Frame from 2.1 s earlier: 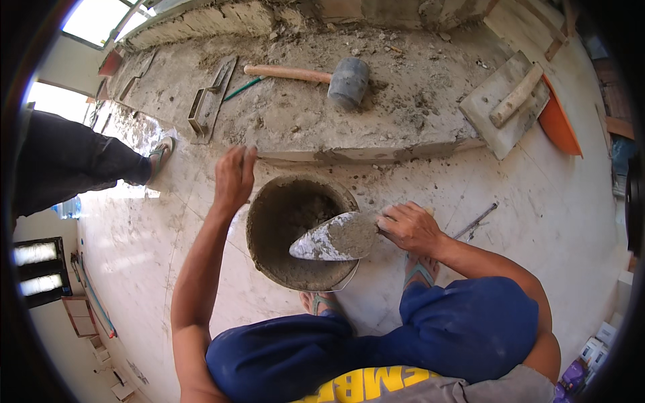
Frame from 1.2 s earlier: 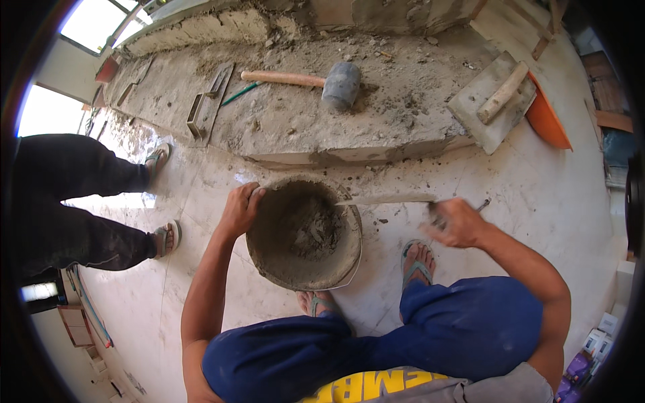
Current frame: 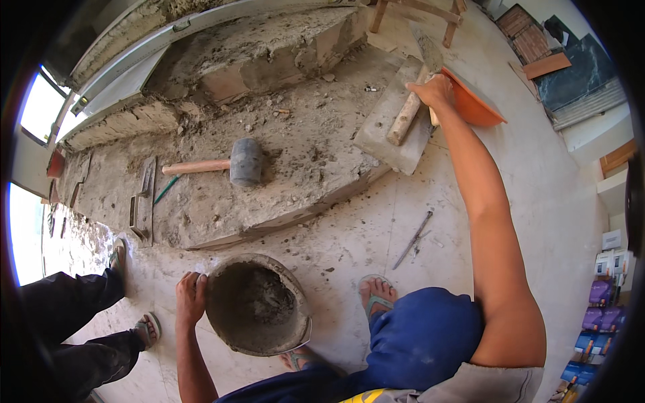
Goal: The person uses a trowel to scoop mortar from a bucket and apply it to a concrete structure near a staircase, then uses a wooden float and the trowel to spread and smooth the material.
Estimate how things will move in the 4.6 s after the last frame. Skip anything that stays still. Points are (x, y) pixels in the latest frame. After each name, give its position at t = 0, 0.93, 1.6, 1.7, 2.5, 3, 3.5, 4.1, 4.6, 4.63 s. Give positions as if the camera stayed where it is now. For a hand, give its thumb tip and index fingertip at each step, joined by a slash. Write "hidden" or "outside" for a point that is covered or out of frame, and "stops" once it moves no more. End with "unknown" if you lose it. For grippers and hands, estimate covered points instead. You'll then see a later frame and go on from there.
pointed mortar trowel: (431, 58) (470, 102) (403, 89) (393, 89) (251, 107) (204, 104) (240, 129) (232, 147) (319, 91) (320, 91)
rubber mallet: (224, 164) (224, 164) (183, 171) (157, 176) (141, 199) (142, 191) (143, 198) stops
wooden float: (399, 115) (440, 133) (443, 114) stops
left hand: (203, 277)/(199, 285) (210, 184)/(217, 155) (184, 177)/(181, 174) (162, 184)/(159, 183) (147, 195)/(140, 196) (164, 196)/(151, 185) (159, 197)/(159, 194) (168, 217)/(166, 225) (246, 348)/(253, 343) (246, 346)/(251, 339)
right hand: (409, 86)/(430, 85) (460, 136)/(468, 133) (395, 108)/(408, 108) (387, 110)/(400, 107) (279, 118)/(288, 109) (226, 116)/(236, 105) (266, 131)/(274, 119) (261, 149)/(266, 136) (341, 113)/(350, 107) (340, 116)/(349, 109)

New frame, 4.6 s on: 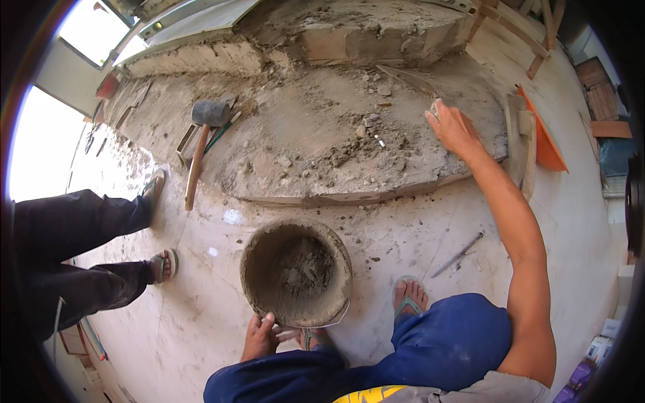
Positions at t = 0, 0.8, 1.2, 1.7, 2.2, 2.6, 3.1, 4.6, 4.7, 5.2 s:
pointed mortar trowel: (415, 83) (362, 130) (350, 225) (309, 144) (418, 107) (391, 204) (342, 93) (469, 118) (466, 99) (401, 97)
mortar bucket: (296, 273) (329, 255) (326, 255) (315, 255) (350, 262) (353, 253) (330, 252) (320, 111) (321, 109) (316, 105)
left hand: (268, 313)/(272, 306) (292, 277)/(300, 273) (292, 272)/(301, 266) (278, 272)/(285, 267) (313, 272)/(318, 268) (315, 267)/(324, 260) (287, 270)/(297, 266) (265, 151)/(273, 154) (263, 155)/(270, 168) (299, 142)/(299, 138)
right hand: (429, 114)/(438, 110) (388, 161)/(398, 152) (381, 229)/(391, 214) (338, 167)/(350, 156) (431, 140)/(442, 134) (417, 226)/(425, 210) (367, 114)/(378, 108) (446, 160)/(455, 162) (442, 145)/(453, 148) (449, 195)/(457, 161)

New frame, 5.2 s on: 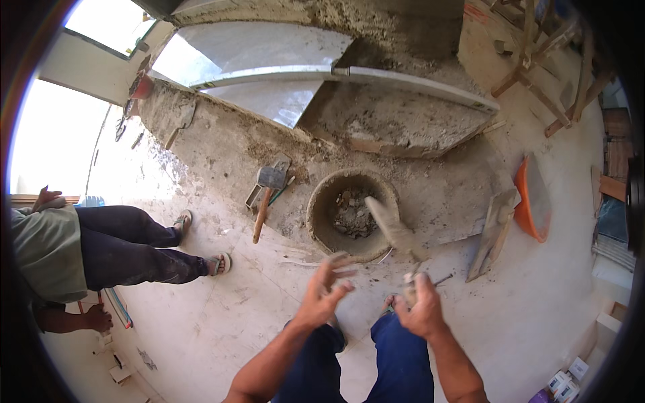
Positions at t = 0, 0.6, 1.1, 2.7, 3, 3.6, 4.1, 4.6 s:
pointed mortar trowel: (399, 237) (308, 275) (313, 268) (316, 195) (411, 132) (408, 91) (396, 114) (458, 142)
mortar bucket: (353, 215) (353, 215) (353, 215) (353, 215) (353, 215) (351, 215) (354, 174) (385, 178)
long aluminium spirit level: (343, 74) (343, 74) (329, 78) (224, 62) stops
left hand: (347, 279)/(344, 258) (330, 298)/(337, 308) (332, 296)/(335, 307) (325, 249)/(346, 245) (321, 272)/(309, 278) (341, 254)/(346, 252) (344, 211)/(351, 214) (378, 216)/(375, 219)
right hand: (400, 296)/(410, 283) (419, 150)/(426, 119) (396, 92)/(400, 85) (334, 239)/(349, 232) (423, 170)/(435, 169) (430, 109)/(430, 99) (417, 137)/(419, 128) (463, 156)/(469, 153)

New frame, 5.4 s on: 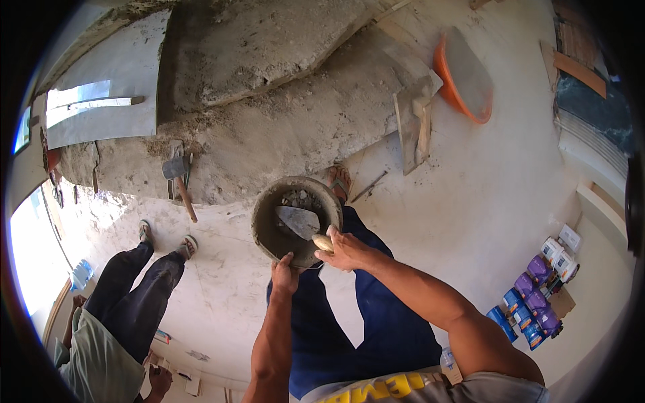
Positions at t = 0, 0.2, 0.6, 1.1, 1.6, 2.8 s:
pointed mortar trowel: (304, 226) (300, 251) (257, 244) (256, 235) stops
mortar bucket: (297, 221) (287, 244) (249, 249) (252, 243) stops
thin metal chisel: (369, 186) (369, 186) (369, 186) (372, 185) (323, 273) (300, 378)
left hand: (291, 253)/(291, 244) (288, 269)/(292, 262) (260, 266)/(262, 259) (264, 254)/(276, 246) (308, 257)/(325, 253) (304, 357)/(305, 355)
right hand: (318, 256)/(332, 241) (325, 253)/(333, 243) (367, 201)/(376, 200) (367, 189)/(375, 189) (331, 276)/(334, 274) (414, 267)/(421, 266)

